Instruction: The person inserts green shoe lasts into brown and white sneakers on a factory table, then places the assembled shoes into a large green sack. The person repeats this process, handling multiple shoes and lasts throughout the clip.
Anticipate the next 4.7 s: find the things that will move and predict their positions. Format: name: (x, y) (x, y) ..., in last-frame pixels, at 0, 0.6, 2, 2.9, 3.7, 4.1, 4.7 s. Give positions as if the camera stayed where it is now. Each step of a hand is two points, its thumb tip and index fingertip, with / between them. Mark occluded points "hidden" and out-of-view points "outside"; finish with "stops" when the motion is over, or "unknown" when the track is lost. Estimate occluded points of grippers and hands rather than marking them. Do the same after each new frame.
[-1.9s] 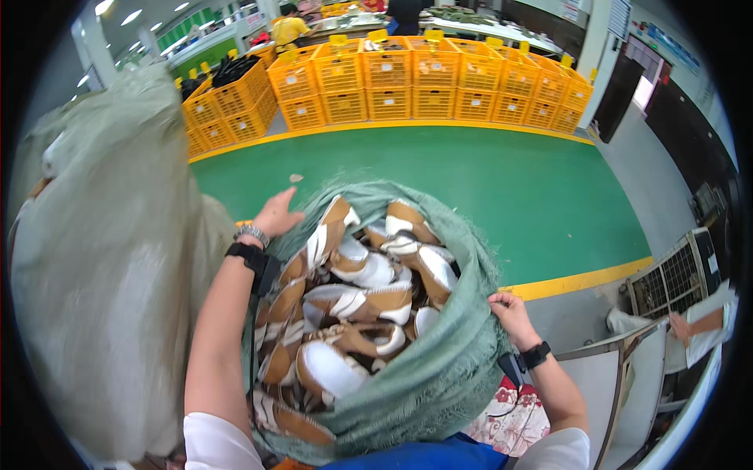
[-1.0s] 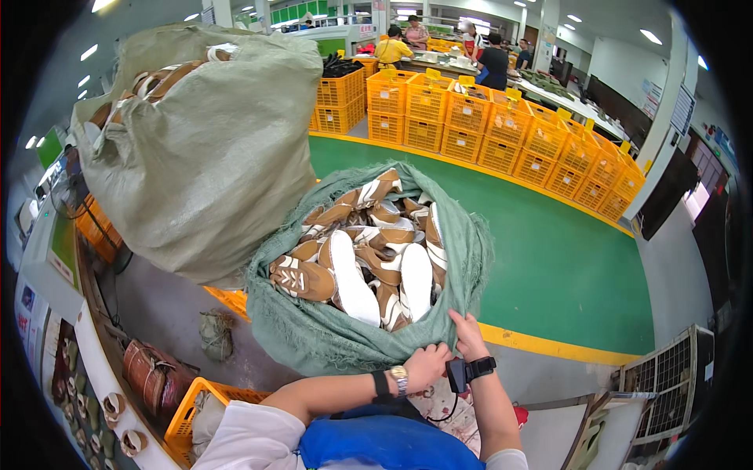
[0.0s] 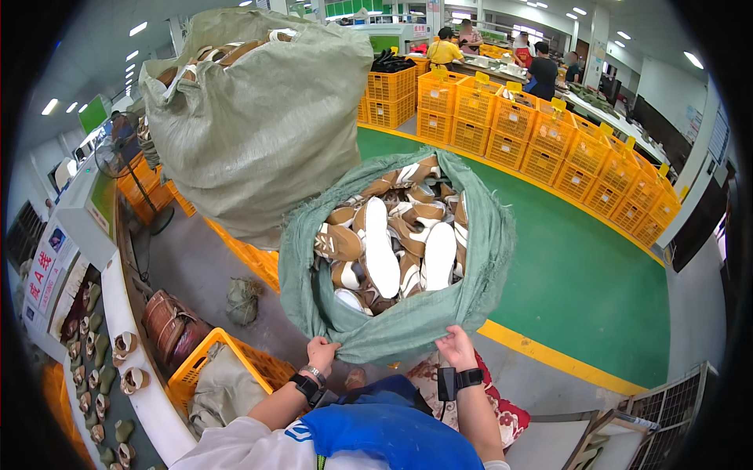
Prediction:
brown and white sneaker: hidden hidden hidden (566, 322) (560, 371) (551, 318) outside
brown and white sneaker: hidden hidden hidden (529, 367) (522, 416) (522, 367) outside
brown and white sneaker: hidden hidden hidden (431, 217) (440, 225) (366, 174) hidden
left hand: (339, 343)/(327, 346) (358, 353)/(359, 350) (381, 349)/(377, 352) (409, 232)/(436, 188) (427, 231)/(435, 208) (358, 176)/(344, 155) unknown
right hand: (447, 326)/(443, 319) (463, 335)/(465, 333) (435, 287)/(441, 258) (556, 378)/(581, 355) (547, 429)/(567, 418) (548, 373)/(565, 350) outside/(242, 458)

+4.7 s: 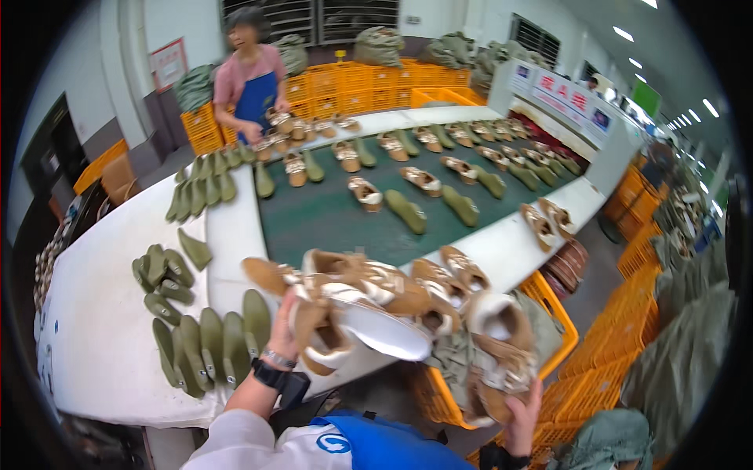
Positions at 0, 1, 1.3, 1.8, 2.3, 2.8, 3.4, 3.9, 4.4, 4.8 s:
brown and white sneaker: (504, 347) (244, 264) (287, 257) (283, 321) (283, 321) (283, 321) (283, 321) (283, 321) (311, 325) (278, 311)
brown and white sneaker: (485, 394) (285, 334) (285, 334) (285, 334) (285, 334) (285, 334) (285, 334) (285, 334) (295, 327) (255, 323)
brown and white sneaker: (300, 311) (204, 338) (198, 341) (204, 322) (213, 306) (215, 308) (222, 289) (192, 226) stops
brown and white sneaker: (374, 320) (277, 343) (255, 326) (255, 287) (270, 269) (305, 271) (292, 278) stops
left hand: (289, 289)/(313, 285) (205, 346)/(211, 330) (184, 339)/(197, 325) (195, 319)/(215, 307) (206, 298)/(226, 292) (216, 296)/(233, 286) (229, 281)/(243, 272) (280, 345)/(285, 326) (291, 370)/(298, 350) (226, 332)/(231, 323)
right hand: (510, 402)/(531, 373) (295, 254)/(294, 242) (318, 225)/(316, 221) (283, 323)/(269, 284) (289, 275)/(293, 257) (328, 303)/(325, 285) (264, 312)/(254, 312) (261, 244)/(264, 233) (344, 369)/(353, 361) (313, 344)/(314, 309)

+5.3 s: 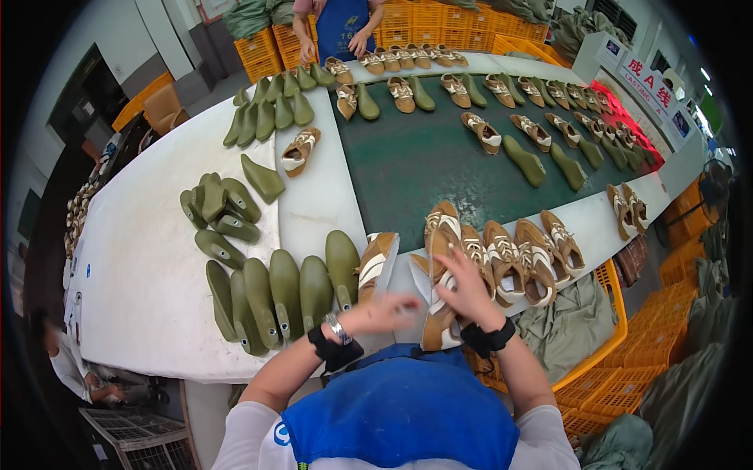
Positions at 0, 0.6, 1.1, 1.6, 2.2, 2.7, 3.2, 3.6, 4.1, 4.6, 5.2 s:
brown and white sneaker: (438, 308) (406, 289) (413, 305) stops
brown and white sneaker: (442, 235) (442, 235) (442, 235) (442, 235) (442, 235) (442, 235) (450, 220) (442, 199) (444, 225) (436, 218) (414, 234)
brown and white sneaker: (375, 266) (338, 217) (362, 210) (279, 157) stops
green shoe last: (342, 269) (342, 269) (342, 269) (342, 269) (342, 281) (481, 157) (494, 171) stops
left hand: (408, 316)/(409, 291) (339, 247)/(337, 216) (349, 268)/(351, 257) (324, 254)/(335, 219) outside outside (425, 272)/(424, 255) (424, 230)/(413, 214) (418, 240)/(411, 242) (404, 240)/(403, 226) (403, 249)/(407, 236)
right hand: (433, 292)/(437, 252) (406, 281)/(412, 238) (385, 267)/(390, 240) (401, 300)/(392, 287) (358, 278)/(358, 272) (491, 164)/(491, 159) (441, 223)/(445, 214) (451, 224)/(444, 200) (463, 242)/(452, 225) (457, 251)/(440, 241) (440, 255)/(437, 236)

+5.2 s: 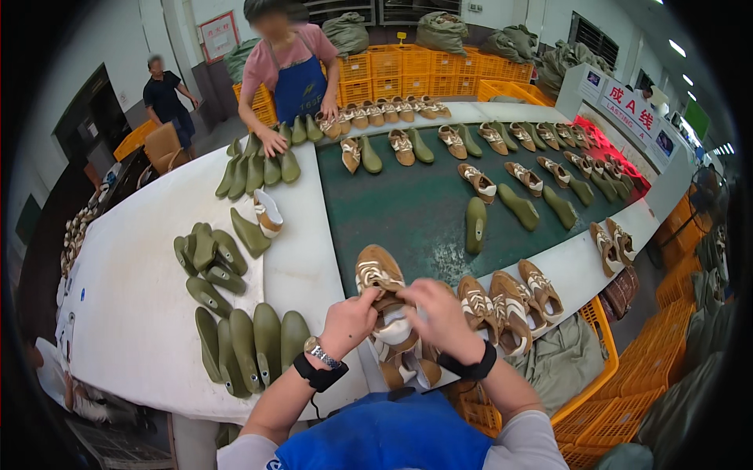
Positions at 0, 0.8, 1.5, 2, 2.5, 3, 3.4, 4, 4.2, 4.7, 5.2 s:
brown and white sneaker: (393, 367) (393, 367) (393, 367) (393, 367) (393, 367) (393, 367) (393, 367) (393, 367) (393, 367) (381, 340) (385, 307)
brown and white sneaker: (385, 294) (443, 204) stops
green shoe last: (294, 343) (294, 343) (296, 343) (306, 346) (318, 347) (409, 233) (418, 244) (425, 241) stops
green shoe last: (267, 343) (267, 343) (267, 343) (267, 343) (273, 340) (278, 334) (281, 331) (365, 241) (364, 242) (350, 254) (350, 254)
left hand: (373, 308)/(377, 297) (385, 351)/(385, 325) (310, 372)/(292, 346) (330, 382)/(304, 352) (288, 362)/(267, 342) (291, 358)/(270, 340) (283, 355)/(264, 334) (356, 274)/(358, 269) (354, 273)/(358, 272) (364, 340)/(363, 328) (385, 337)/(380, 306)
right hand: (406, 315)/(403, 297) (473, 235)/(483, 228) (406, 293)/(398, 282) (332, 370)/(333, 345) (328, 360)/(331, 341) (415, 247)/(420, 226) (425, 261)/(426, 240) (454, 358)/(453, 344) (429, 375)/(430, 362) (420, 357)/(432, 332) (401, 356)/(406, 329)

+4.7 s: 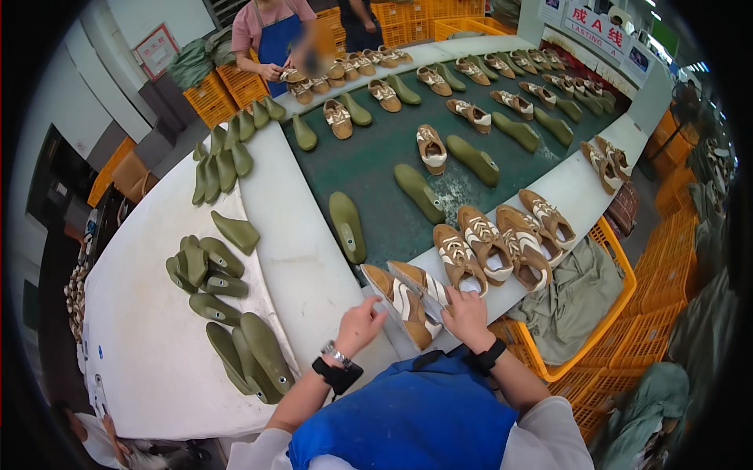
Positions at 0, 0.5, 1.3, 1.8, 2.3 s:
brown and white sneaker: (400, 305) (396, 277) (397, 297) (393, 296) (352, 263)
left hand: (382, 309)/(378, 297) (405, 304)/(391, 271) (358, 300)/(348, 282) (396, 330)/(404, 324) (369, 286)/(353, 259)
right hand: (443, 313)/(450, 285) (428, 321)/(426, 291) (417, 328)/(402, 330) (435, 292)/(437, 262) (402, 306)/(398, 292)

